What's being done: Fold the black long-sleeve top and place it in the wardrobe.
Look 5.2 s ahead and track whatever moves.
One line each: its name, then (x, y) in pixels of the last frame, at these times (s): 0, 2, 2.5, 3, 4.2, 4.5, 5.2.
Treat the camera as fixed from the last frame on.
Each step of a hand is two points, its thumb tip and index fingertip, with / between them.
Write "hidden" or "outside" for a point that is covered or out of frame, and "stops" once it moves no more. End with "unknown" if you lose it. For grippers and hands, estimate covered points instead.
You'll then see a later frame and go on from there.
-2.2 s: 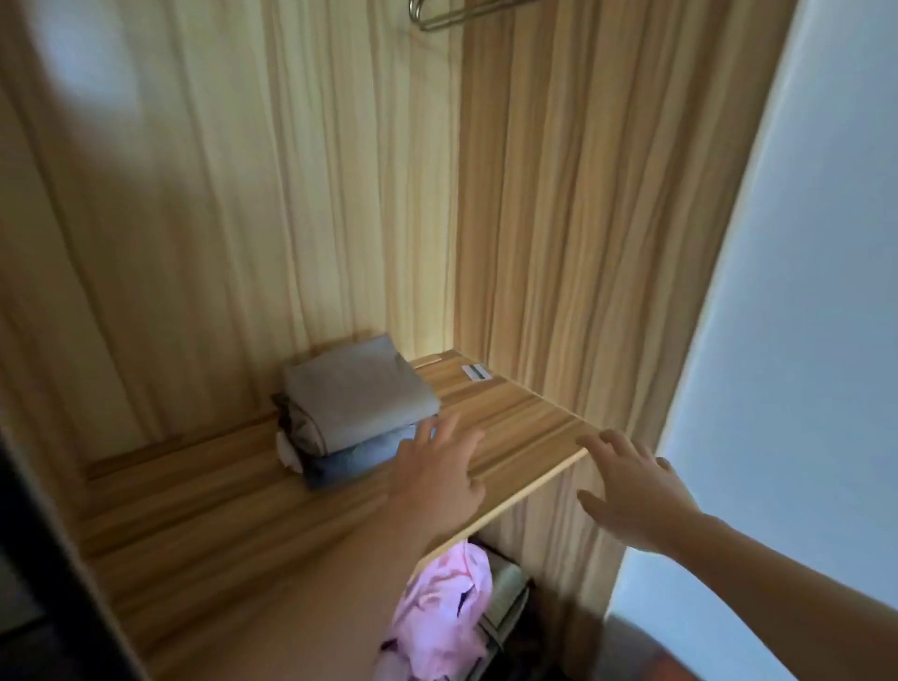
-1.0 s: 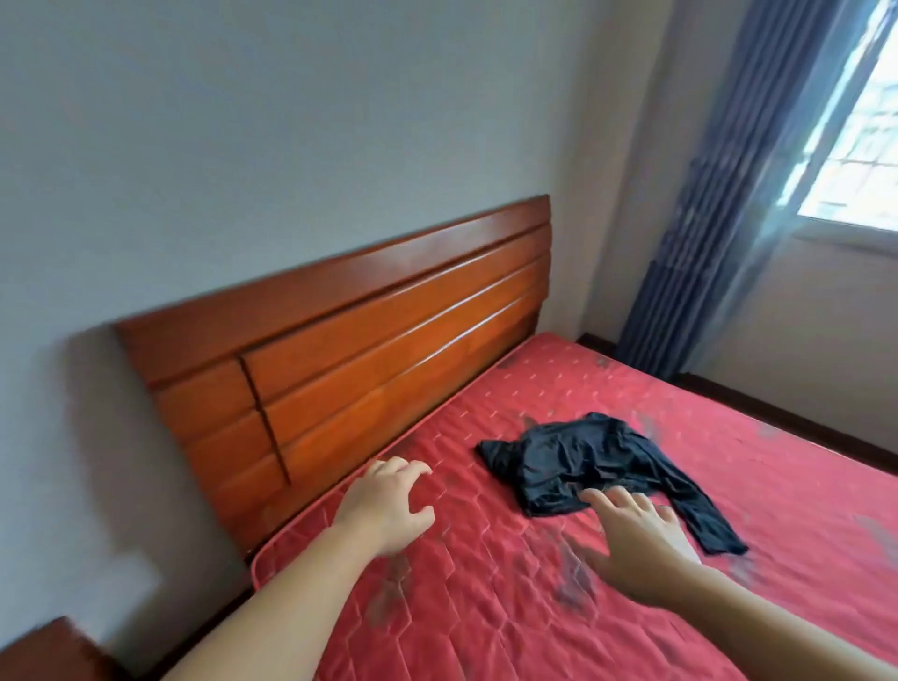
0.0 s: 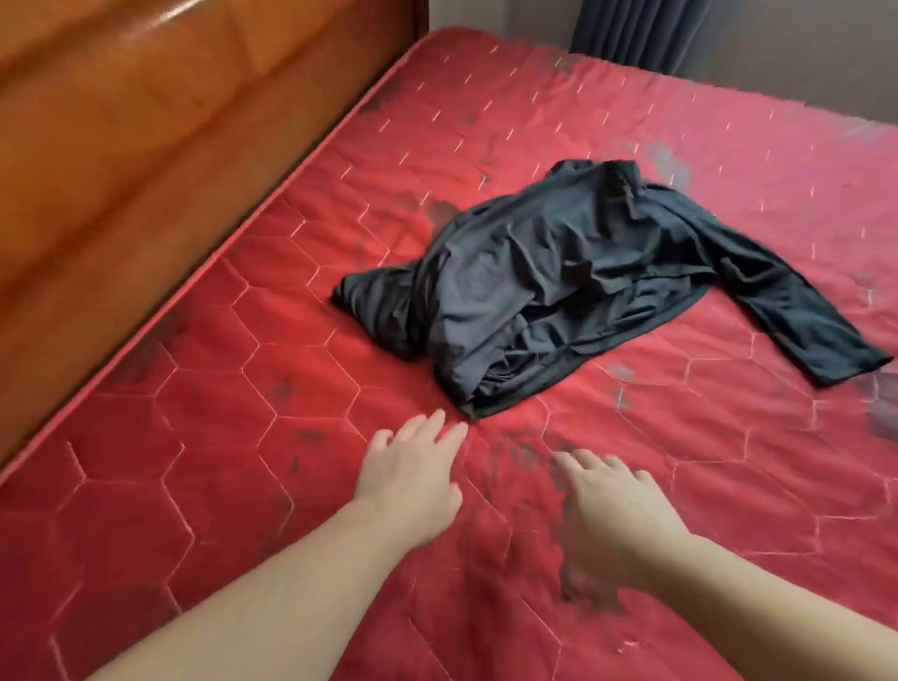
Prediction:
black long-sleeve top: (561, 274) outside outside outside outside outside outside
left hand: (459, 469)/(466, 406) outside outside outside outside outside outside
right hand: (551, 495)/(545, 456) outside outside outside outside outside outside

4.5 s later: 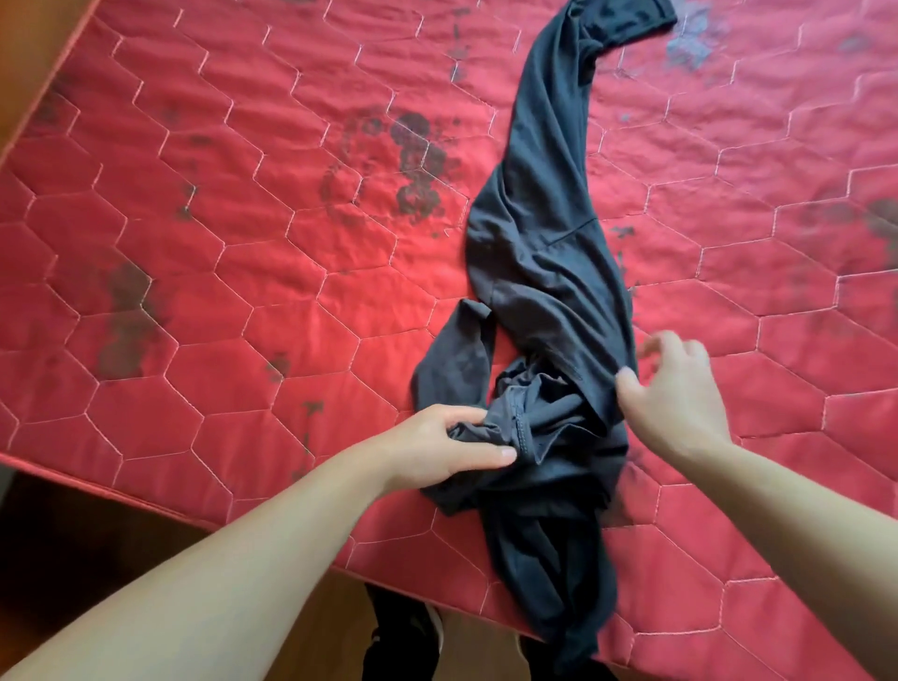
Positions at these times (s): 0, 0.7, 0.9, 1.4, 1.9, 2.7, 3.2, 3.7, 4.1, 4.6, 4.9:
black long-sleeve top: (554, 365) (560, 361) (566, 360) (576, 391) (624, 286) hidden hidden hidden hidden hidden (877, 67)
left hand: (517, 451)/(513, 444) (525, 367)/(521, 406) (472, 430)/(456, 441) (495, 402)/(541, 370) (621, 110)/outside unknown
right hand: (625, 368)/(634, 359) (641, 345)/(637, 325) (691, 325)/(680, 301) (677, 446)/(690, 447) outside unknown

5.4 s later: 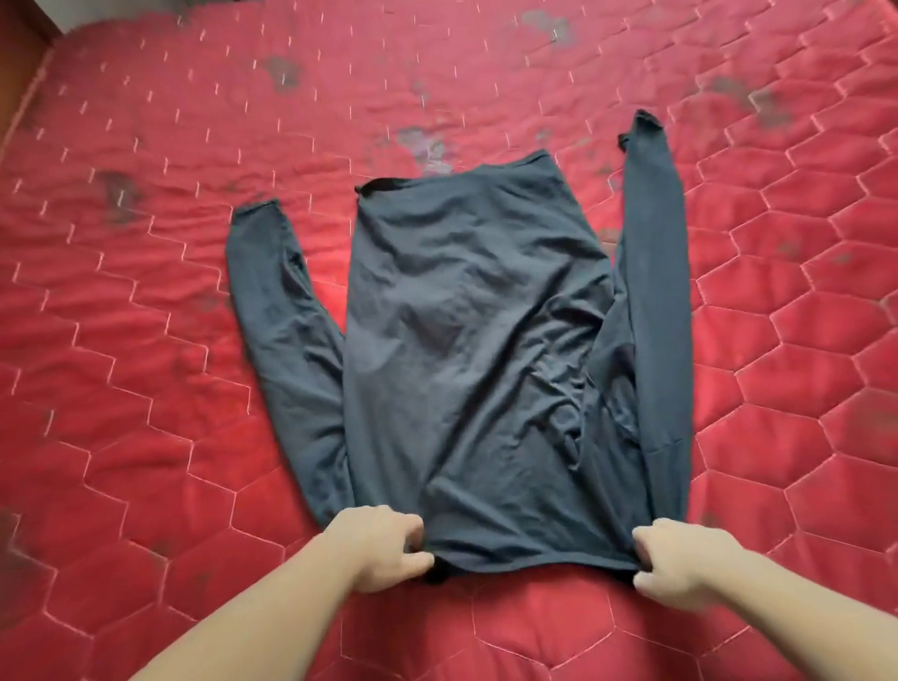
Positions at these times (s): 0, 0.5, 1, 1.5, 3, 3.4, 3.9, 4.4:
black long-sleeve top: (477, 372) (488, 342) (497, 297) (500, 307) (506, 297) (499, 297) (494, 297) (493, 309)
left hand: (434, 557)/(414, 544) (545, 392)/(549, 348) (590, 374)/(572, 301) (542, 242)/(526, 210) (486, 181)/(504, 192) (479, 186)/(493, 180) (470, 187)/(447, 182) (619, 340)/(613, 324)
right hand: (627, 574)/(646, 568) (620, 412)/(599, 359) (671, 323)/(697, 332) (639, 237)/(683, 223) (595, 312)/(615, 330) (573, 308)/(614, 309) (560, 272)/(577, 288) (604, 284)/(614, 290)

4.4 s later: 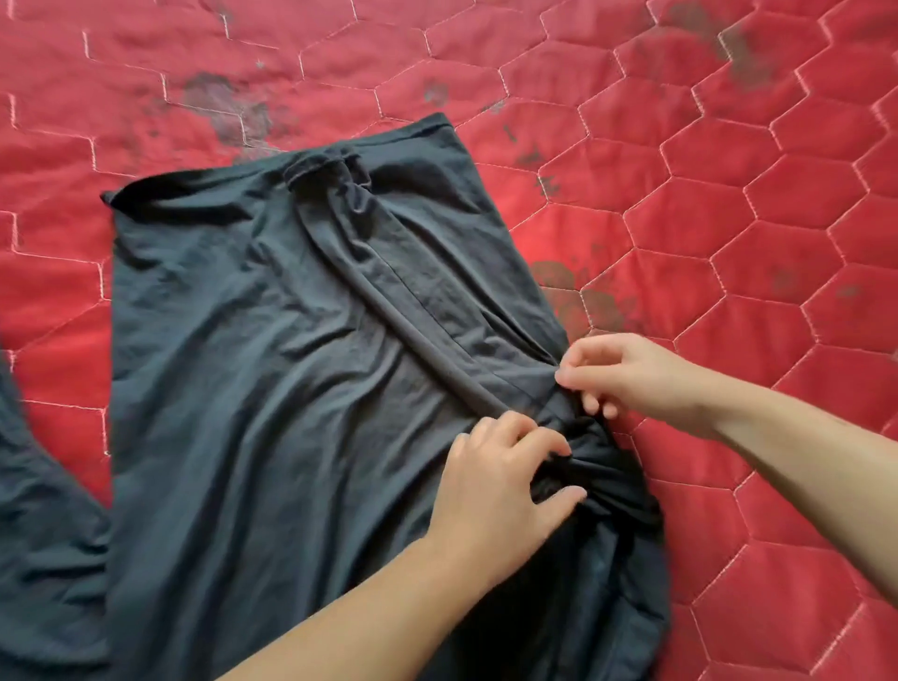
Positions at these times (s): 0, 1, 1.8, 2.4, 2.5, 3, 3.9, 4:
black long-sleeve top: (372, 435) (385, 417) (369, 393) (298, 414) (298, 412) (313, 437) (343, 385) (339, 378)
left hand: (581, 488)/(568, 450) (374, 323)/(369, 269) (354, 327)/(343, 266) outside outside (181, 216)/(162, 189) (218, 396)/(212, 338) (218, 396)/(213, 339)
right hand: (550, 376)/(566, 389) (480, 386)/(475, 347) (336, 233)/(324, 174) (323, 389)/(343, 332) (325, 390)/(340, 329) (287, 380)/(316, 328) (314, 196)/(306, 185) (326, 161)/(303, 154)

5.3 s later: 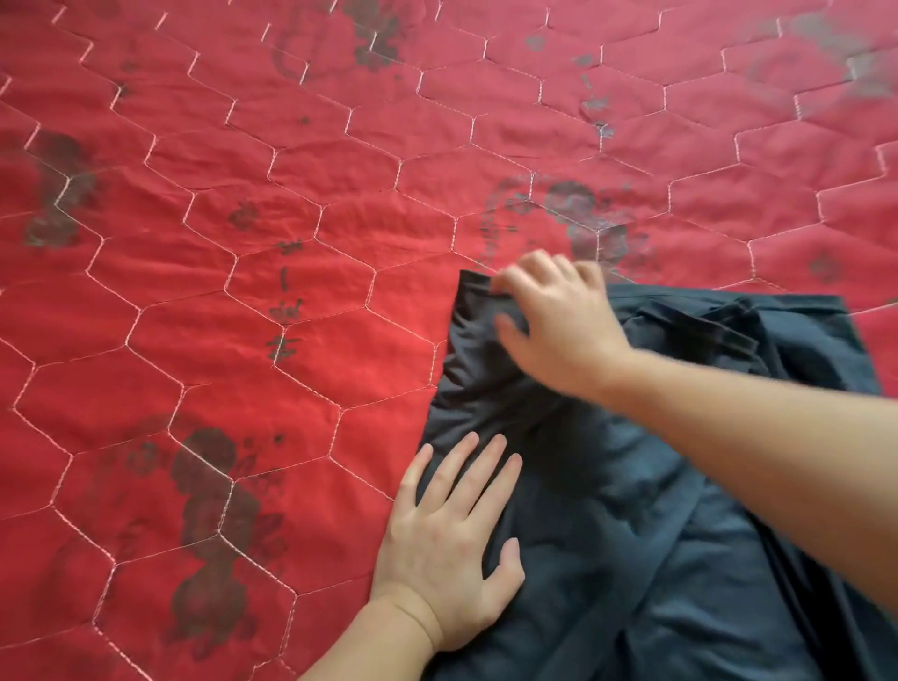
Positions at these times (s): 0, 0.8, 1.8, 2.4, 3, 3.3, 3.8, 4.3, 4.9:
black long-sleeve top: (652, 548) (664, 657) outside outside outside outside outside outside outside
left hand: (510, 549)/(511, 464) (514, 536)/(511, 454) outside outside outside outside outside outside outside
right hand: (503, 317)/(498, 290) (612, 538)/(607, 454) outside outside outside outside outside outside outside

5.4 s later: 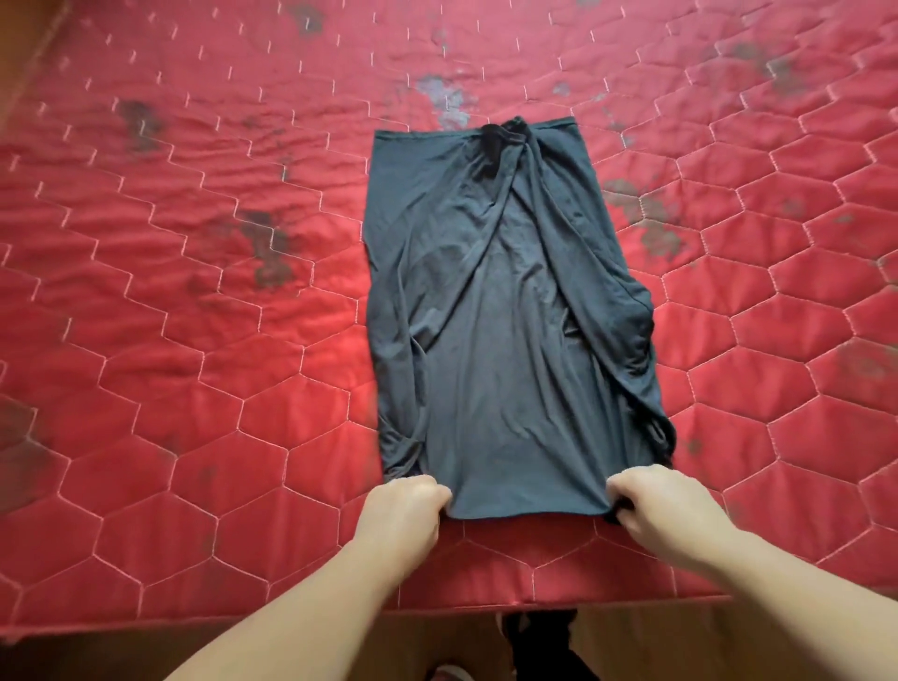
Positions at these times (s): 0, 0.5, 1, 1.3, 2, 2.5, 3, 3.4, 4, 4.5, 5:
black long-sleeve top: (508, 323) (506, 304) (501, 267) (501, 269) (493, 262) (490, 258) (491, 257) (492, 261) (500, 291) (500, 294) (502, 302)
left hand: (427, 500)/(438, 498) (411, 336)/(429, 344) (455, 299)/(452, 275) (429, 269)/(446, 244) (422, 247)/(413, 240) (422, 186)/(419, 180) (444, 181)/(426, 166) (403, 188)/(410, 180) (405, 303)/(420, 291) (460, 319)/(438, 309) (466, 331)/(478, 327)
right hand: (627, 509)/(625, 508) (625, 348)/(635, 354) (569, 282)/(569, 251) (563, 278)/(556, 248) (554, 236)/(568, 229) (538, 170)/(548, 171) (510, 174)/(515, 158) (533, 186)/(542, 171) (597, 276)/(587, 268) (546, 290)/(573, 280) (575, 313)/(568, 298)

